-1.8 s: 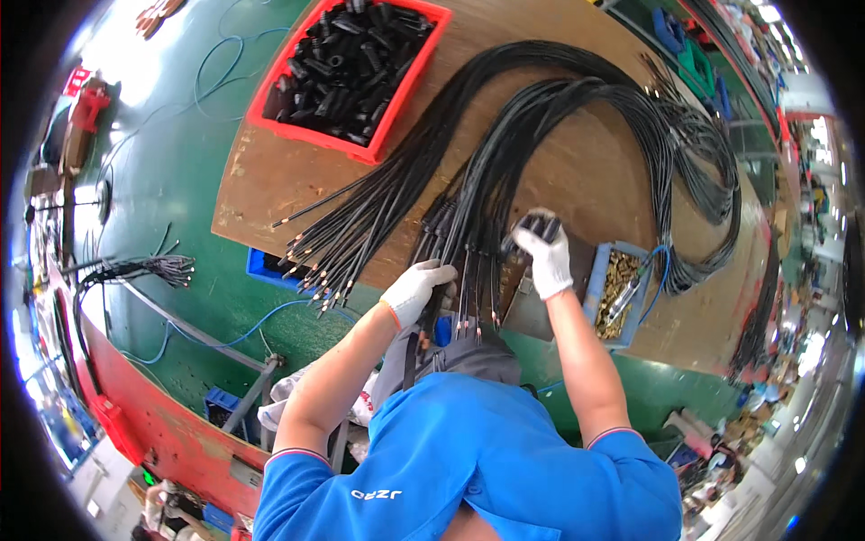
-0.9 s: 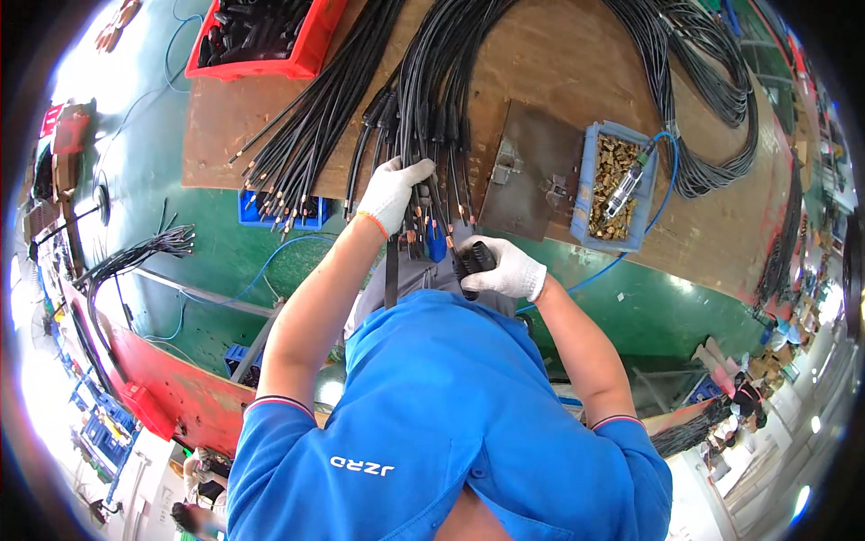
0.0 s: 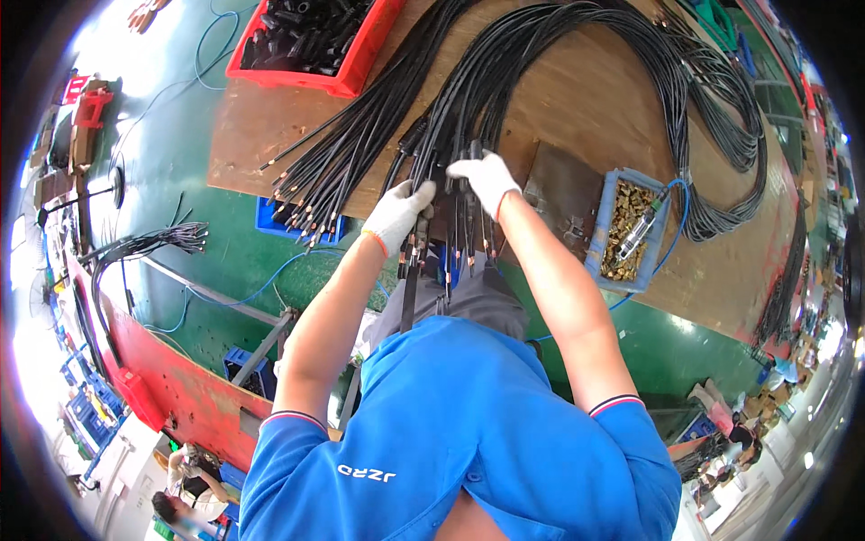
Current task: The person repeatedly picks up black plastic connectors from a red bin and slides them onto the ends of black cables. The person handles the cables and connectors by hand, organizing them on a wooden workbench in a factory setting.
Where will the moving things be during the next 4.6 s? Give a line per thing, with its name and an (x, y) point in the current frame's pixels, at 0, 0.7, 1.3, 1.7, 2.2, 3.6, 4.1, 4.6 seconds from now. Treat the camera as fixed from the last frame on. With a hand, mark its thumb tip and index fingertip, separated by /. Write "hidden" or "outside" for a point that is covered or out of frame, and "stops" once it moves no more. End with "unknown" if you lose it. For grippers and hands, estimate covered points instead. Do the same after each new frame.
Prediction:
handful of black plastic connectors: (470, 158) (487, 221) (488, 284) (490, 286) (474, 154) (492, 299) (470, 278) (452, 155)
left hand: (432, 188)/(432, 199) (445, 185)/(446, 189) (464, 184)/(461, 191) (470, 190)/(467, 194) (436, 177)/(438, 181) (462, 182)/(465, 181) (468, 189)/(467, 189) (418, 176)/(426, 190)
right hand: (450, 169)/(454, 162) (470, 235)/(472, 211) (480, 303)/(472, 276) (477, 300)/(474, 286) (453, 163)/(468, 152) (481, 307)/(481, 285) (460, 281)/(457, 271) (447, 143)/(450, 143)

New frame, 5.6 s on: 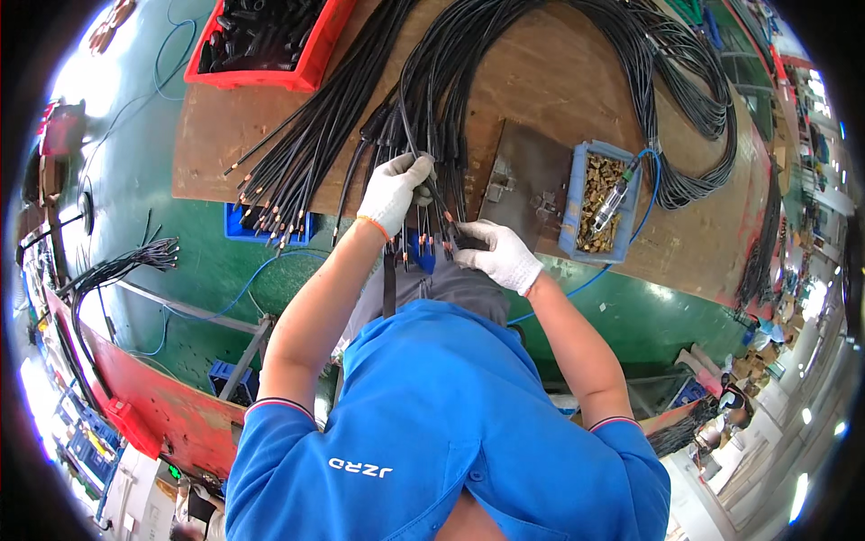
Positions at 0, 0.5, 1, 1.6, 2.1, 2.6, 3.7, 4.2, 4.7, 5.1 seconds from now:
bundle of black cables with connector sleeves: (432, 92) (424, 93) (420, 87) (442, 80) (429, 93) (439, 89) (436, 140) (457, 128) (469, 119) (469, 119)
handful of black plastic connectors: (469, 243) (412, 223) (397, 166) hidden hidden hidden hidden hidden hidden hidden
left hand: (428, 159)/(435, 165) (410, 168)/(415, 178) (399, 198)/(407, 199) (374, 210)/(356, 203) (399, 186)/(347, 170) (418, 194)/(384, 176) (406, 231)/(370, 191) (400, 218)/(372, 199) (359, 265)/(346, 259) (369, 265)/(357, 257)
right hand: (459, 257)/(454, 233) (406, 229)/(402, 209) (382, 172)/(397, 158) (390, 112)/(388, 101) (477, 134)/(487, 129) (437, 191)/(438, 202) (494, 217)/(507, 199) (483, 248)/(488, 244) (505, 319)/(508, 316) (504, 344)/(506, 339)

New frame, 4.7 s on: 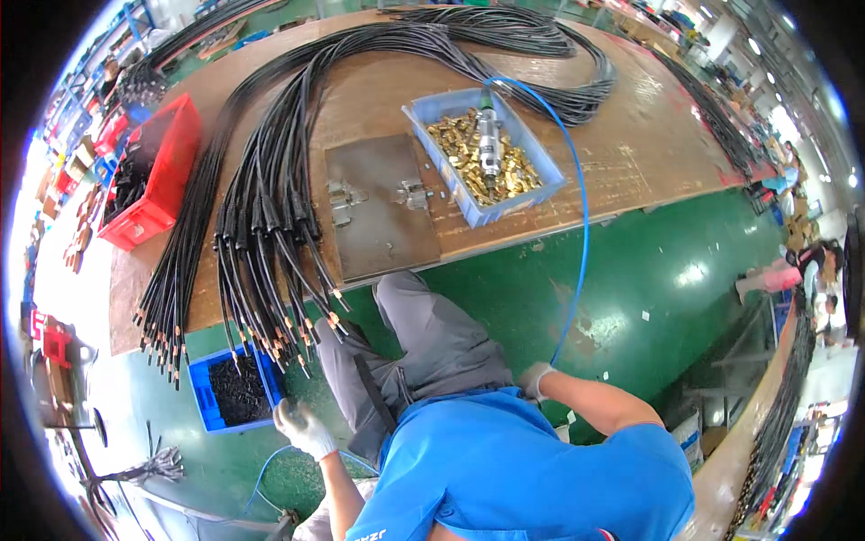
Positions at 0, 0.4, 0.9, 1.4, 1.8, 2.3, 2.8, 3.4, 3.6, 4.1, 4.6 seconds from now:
bundle of black cables with connector sleeves: (277, 156) (277, 156) (277, 156) (270, 172) (262, 176) (272, 170) (270, 177) (265, 186) stops
left hand: (299, 405)/(283, 402) (324, 407)/(307, 403) (323, 391)/(312, 388) (355, 321)/(344, 317) (340, 300)/(353, 307) (348, 303)/(358, 310) (394, 358)/(404, 367) (311, 357)/(328, 350) (307, 357)/(323, 352) (345, 359)/(363, 374) (238, 411)/(247, 405)
right hand: (529, 396)/(533, 393) (557, 429)/(557, 422) (518, 351)/(520, 345) (323, 266)/(311, 257) (302, 285)/(290, 270) (309, 280)/(299, 264) (308, 277)/(299, 265) (322, 299)/(303, 299) (322, 305)/(305, 308) (330, 307)/(316, 311) (326, 308)/(312, 313)

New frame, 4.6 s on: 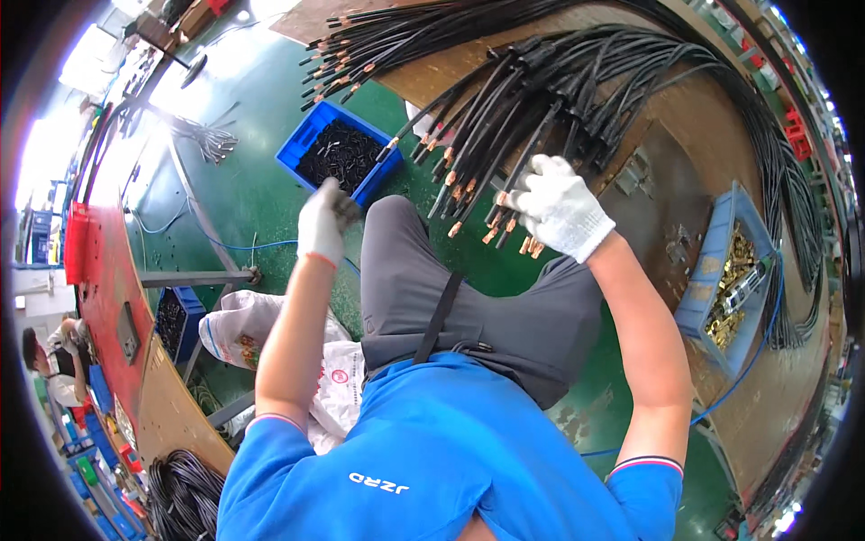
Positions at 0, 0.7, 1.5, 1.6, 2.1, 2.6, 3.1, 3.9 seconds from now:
left hand: (329, 182)/(342, 187) (487, 244)/(492, 268) (511, 211)/(495, 199) (515, 215)/(498, 207) (426, 244)/(435, 249) (465, 216)/(468, 226) (473, 200)/(480, 227) (461, 272)/(462, 302)
right hand: (521, 215)/(507, 203) (522, 216)/(506, 205) (530, 186)/(516, 166) (527, 185)/(507, 166) (527, 186)/(517, 178) (511, 177)/(504, 166) (494, 192)/(485, 155) (497, 192)/(489, 166)

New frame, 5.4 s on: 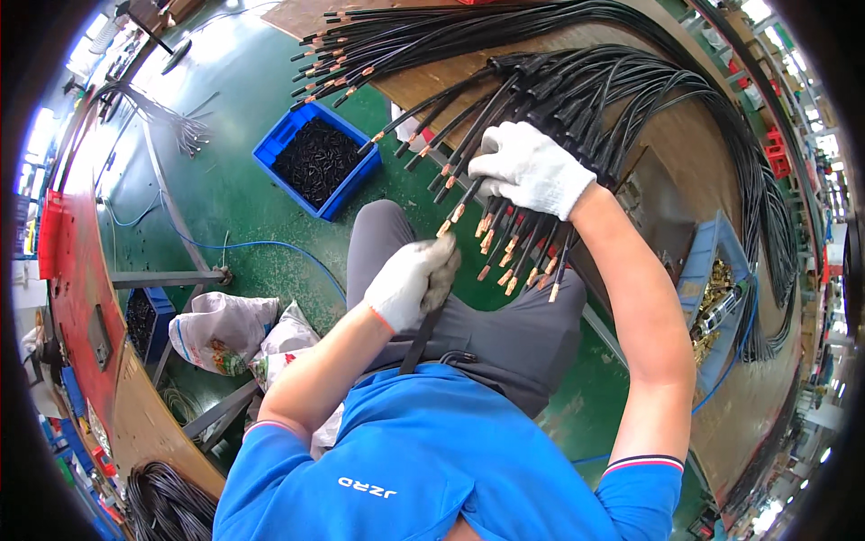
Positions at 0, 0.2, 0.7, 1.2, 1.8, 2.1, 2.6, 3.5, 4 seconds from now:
left hand: (449, 238)/(446, 270) (409, 237)/(418, 253) (457, 187)/(457, 216) (303, 160)/(311, 168) (436, 155)/(441, 182) (392, 227)/(399, 250) (316, 155)/(324, 163) (428, 337)/(427, 335) (446, 323)/(448, 314)
right hand: (485, 194)/(480, 174) (488, 185)/(484, 171) (474, 172)/(469, 152) (473, 160)/(472, 142) (455, 151)/(439, 128) (450, 154)/(437, 134) (553, 152)/(569, 112) (440, 331)/(444, 318) (468, 317)/(470, 318)

